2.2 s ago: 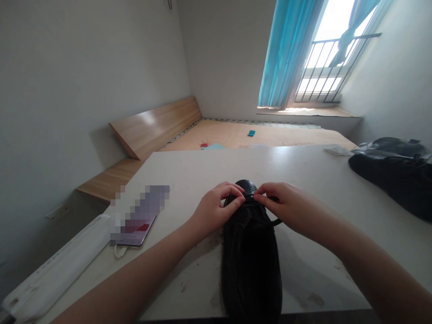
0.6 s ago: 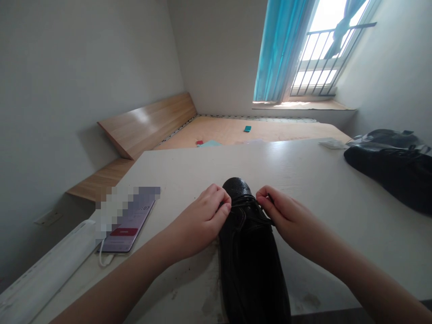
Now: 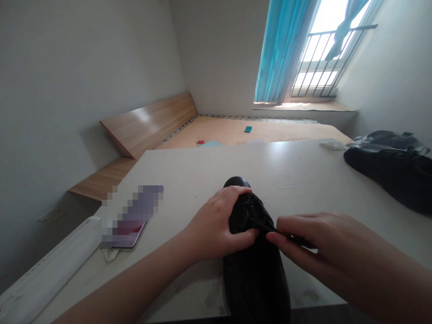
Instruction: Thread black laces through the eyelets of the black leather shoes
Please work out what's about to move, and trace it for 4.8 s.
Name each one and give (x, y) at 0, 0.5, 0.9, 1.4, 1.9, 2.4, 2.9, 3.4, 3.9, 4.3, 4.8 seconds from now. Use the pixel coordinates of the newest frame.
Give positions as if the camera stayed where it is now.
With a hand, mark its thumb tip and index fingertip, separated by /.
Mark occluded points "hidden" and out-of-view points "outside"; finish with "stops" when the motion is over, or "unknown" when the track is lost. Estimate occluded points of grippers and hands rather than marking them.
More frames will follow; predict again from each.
black shoelace: (265, 229) (259, 207) (247, 178) (251, 158) (234, 171) (238, 181) (246, 194) (251, 175) (246, 197) (246, 200) (248, 200)
left hand: (256, 234)/(255, 195) (262, 229)/(260, 204) (248, 185)/(251, 200) (245, 172)/(251, 192) (257, 182)/(263, 200) (237, 168)/(248, 171) (246, 185)/(262, 178) (248, 189)/(261, 182) (233, 191)/(222, 200) (213, 200)/(217, 194) (242, 211)/(234, 218)
right hand: (267, 236)/(291, 258) (248, 212)/(277, 233) (231, 163)/(254, 177) (258, 137)/(260, 148) (240, 155)/(237, 169) (247, 194)/(261, 207) (241, 188)/(247, 199) (252, 171)/(250, 184) (271, 162)/(275, 175) (261, 173)/(257, 168) (256, 204)/(268, 210)

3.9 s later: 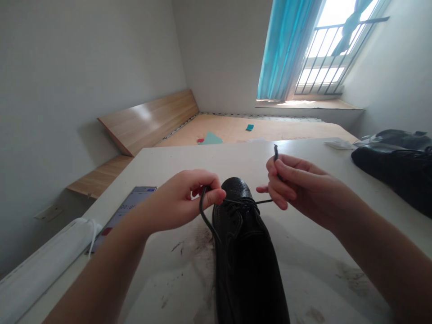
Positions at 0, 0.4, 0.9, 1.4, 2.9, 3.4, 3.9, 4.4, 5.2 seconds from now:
black shoelace: (242, 202) (243, 204) (245, 205) (247, 207) (246, 194) (245, 197) (247, 200) (244, 201) (257, 201)
left hand: (226, 196)/(215, 205) (206, 204)/(211, 196) (237, 218)/(228, 225) (232, 220)/(223, 232) (253, 194)/(244, 190) (248, 192)/(247, 203) (255, 197)/(252, 211) (255, 194)/(254, 200) (244, 205)/(258, 203)
right hand: (271, 163)/(275, 178) (260, 175)/(256, 169) (253, 210)/(267, 217) (261, 212)/(280, 225) (245, 200)/(246, 205) (249, 200)/(251, 209) (251, 201)/(254, 208) (248, 206)/(245, 213) (244, 203)/(248, 210)

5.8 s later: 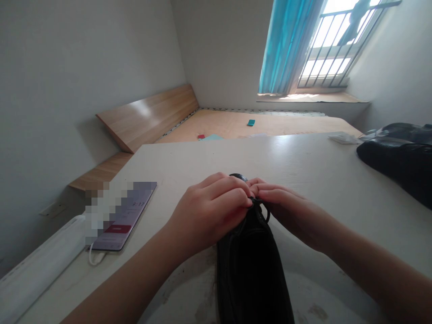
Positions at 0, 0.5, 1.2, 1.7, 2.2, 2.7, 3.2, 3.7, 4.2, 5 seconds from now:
left hand: (245, 205)/(248, 210) (235, 207)/(233, 212) (227, 203)/(216, 209) (233, 195)/(232, 195) (248, 202)/(238, 217) (245, 202)/(229, 215) (238, 205)/(218, 216) (230, 225)/(245, 220) (240, 228)/(250, 228) (238, 223)/(226, 232)
right hand: (254, 194)/(251, 201) (255, 186)/(249, 193) (261, 204)/(287, 215) (265, 197)/(289, 211) (264, 193)/(284, 210) (262, 198)/(287, 211) (263, 202)/(290, 212) (260, 193)/(247, 190) (247, 206)/(247, 211) (248, 210)/(250, 212)

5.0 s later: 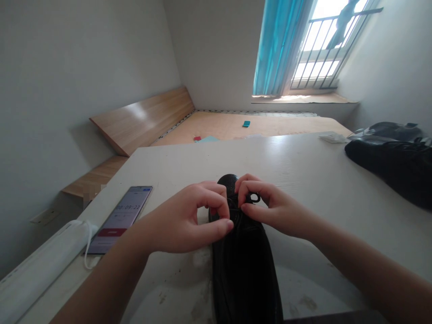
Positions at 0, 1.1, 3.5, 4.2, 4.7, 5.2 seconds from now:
black leather shoe: (243, 250) (298, 233) (367, 183) stops
black leather shoe: hidden hidden hidden hidden (272, 207) (224, 232)
black shoelace: (246, 199) (286, 183) hidden hidden hidden hidden
black shoelace: hidden hidden hidden hidden (260, 166) (215, 183)
left hand: (230, 221)/(219, 230) (230, 211)/(234, 210) (234, 221)/(240, 213) (233, 219)/(240, 211) (194, 173)/(200, 168) (193, 170)/(203, 165)
right hand: (240, 209)/(242, 211) (309, 268)/(333, 249) unknown

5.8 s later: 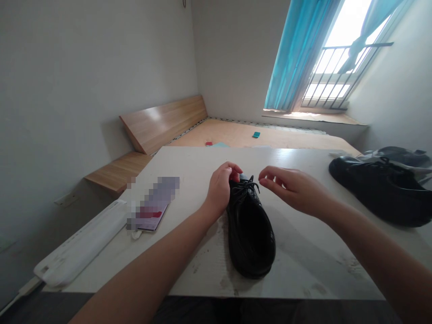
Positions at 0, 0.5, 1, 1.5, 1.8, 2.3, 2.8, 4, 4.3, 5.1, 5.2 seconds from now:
black leather shoe: (249, 227) (251, 228) (252, 227) (252, 226) (252, 225) (253, 226) (253, 227) (261, 228) (253, 224) (251, 220) (251, 220)
black shoelace: (247, 185) (253, 183) (263, 178) (277, 167) (252, 172) (248, 177) (272, 168) (256, 186) (250, 191) (261, 189) (261, 190)
left hand: (229, 169)/(240, 176) (237, 180)/(241, 182) (240, 185)/(246, 189) (252, 187)/(252, 188) (238, 162)/(241, 176) (240, 166)/(246, 174) (246, 188)/(246, 186) (249, 200)/(248, 191) (242, 192)/(245, 192) (213, 141)/(200, 171) (227, 154)/(217, 173)
right hand: (260, 181)/(262, 185) (263, 181)/(269, 191) (279, 168)/(282, 178) (313, 156)/(307, 170) (262, 187)/(258, 188) (254, 191)/(255, 197) (296, 151)/(296, 157) (264, 193)/(255, 192) (263, 190)/(255, 194) (294, 157)/(302, 175) (294, 154)/(288, 173)

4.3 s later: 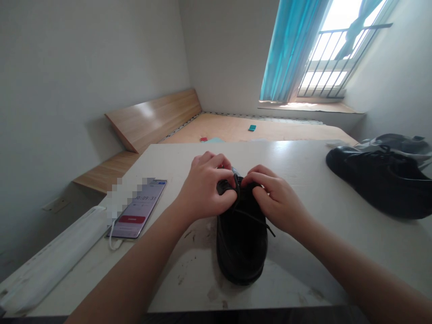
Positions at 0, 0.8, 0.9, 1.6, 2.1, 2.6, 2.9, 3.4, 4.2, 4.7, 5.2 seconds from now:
black shoelace: (239, 190) (250, 189) (251, 190) (236, 178) (213, 155) (235, 177) (235, 173) (248, 155) (233, 179) (240, 180) (248, 173)
left hand: (230, 192)/(233, 192) (191, 135)/(179, 172) (209, 150)/(198, 172) (229, 173)/(231, 177) (191, 129)/(216, 157) (236, 186)/(239, 186) (235, 171)/(234, 169) (225, 151)/(233, 166) (223, 160)/(228, 182) (239, 179)/(239, 181) (224, 170)/(218, 175)
right hand: (254, 188)/(244, 193) (287, 150)/(297, 170) (287, 147)/(280, 169) (245, 184)/(237, 182) (245, 182)/(244, 185) (253, 178)/(249, 179) (245, 186)/(243, 189) (277, 151)/(277, 169) (246, 185)/(243, 186) (246, 176)/(244, 177) (272, 157)/(286, 171)

